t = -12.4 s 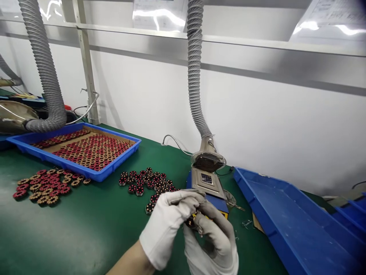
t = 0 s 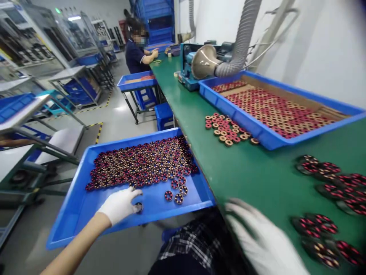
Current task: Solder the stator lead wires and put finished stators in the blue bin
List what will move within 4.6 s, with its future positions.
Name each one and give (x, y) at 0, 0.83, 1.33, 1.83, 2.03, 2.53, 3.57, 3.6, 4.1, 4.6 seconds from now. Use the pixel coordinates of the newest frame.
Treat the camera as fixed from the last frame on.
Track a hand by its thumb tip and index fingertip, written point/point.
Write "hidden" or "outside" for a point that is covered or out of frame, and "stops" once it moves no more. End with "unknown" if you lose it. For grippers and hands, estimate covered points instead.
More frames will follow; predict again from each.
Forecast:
handful of red and black stators: (179, 189) (180, 190) (280, 177) (328, 162) (315, 170) outside hidden hidden hidden hidden
handful of red and black stators: hidden (168, 197) (183, 190) (202, 182) (276, 196) (346, 186) hidden hidden hidden hidden
left hand: (143, 202)/(145, 192) (161, 200)/(174, 193) unknown

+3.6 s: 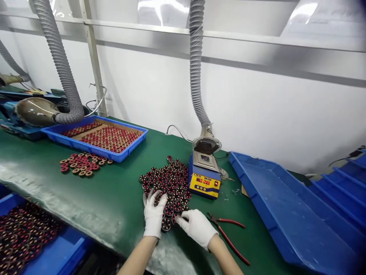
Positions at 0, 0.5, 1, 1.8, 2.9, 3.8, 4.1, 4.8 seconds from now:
wound stator with metal rim and lead wires: hidden (189, 212) (192, 195) (199, 158) (198, 155) (195, 158) (197, 156) (194, 157)
left hand: (162, 197)/(160, 194) (167, 229)/(170, 224) (176, 212)/(177, 214) (190, 162)/(203, 150) (195, 156)/(197, 152) (190, 157)/(196, 154) (189, 158)/(193, 147) (190, 157)/(194, 154)
right hand: (177, 216)/(184, 227) (193, 211)/(197, 226) unknown

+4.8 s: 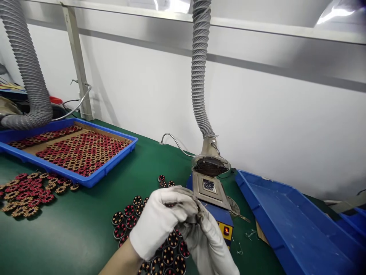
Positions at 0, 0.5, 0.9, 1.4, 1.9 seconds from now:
wound stator with metal rim and lead wires: (194, 213) (197, 214) (203, 219) (197, 214) (198, 215)
left hand: (187, 212)/(195, 209) (184, 211)/(194, 206) (187, 214)/(197, 207) (201, 213)/(202, 192) (189, 205)/(192, 194)
right hand: (202, 213)/(195, 198) (210, 217)/(202, 200) (214, 219)/(201, 203) (190, 221)/(204, 222) (192, 219)/(207, 220)

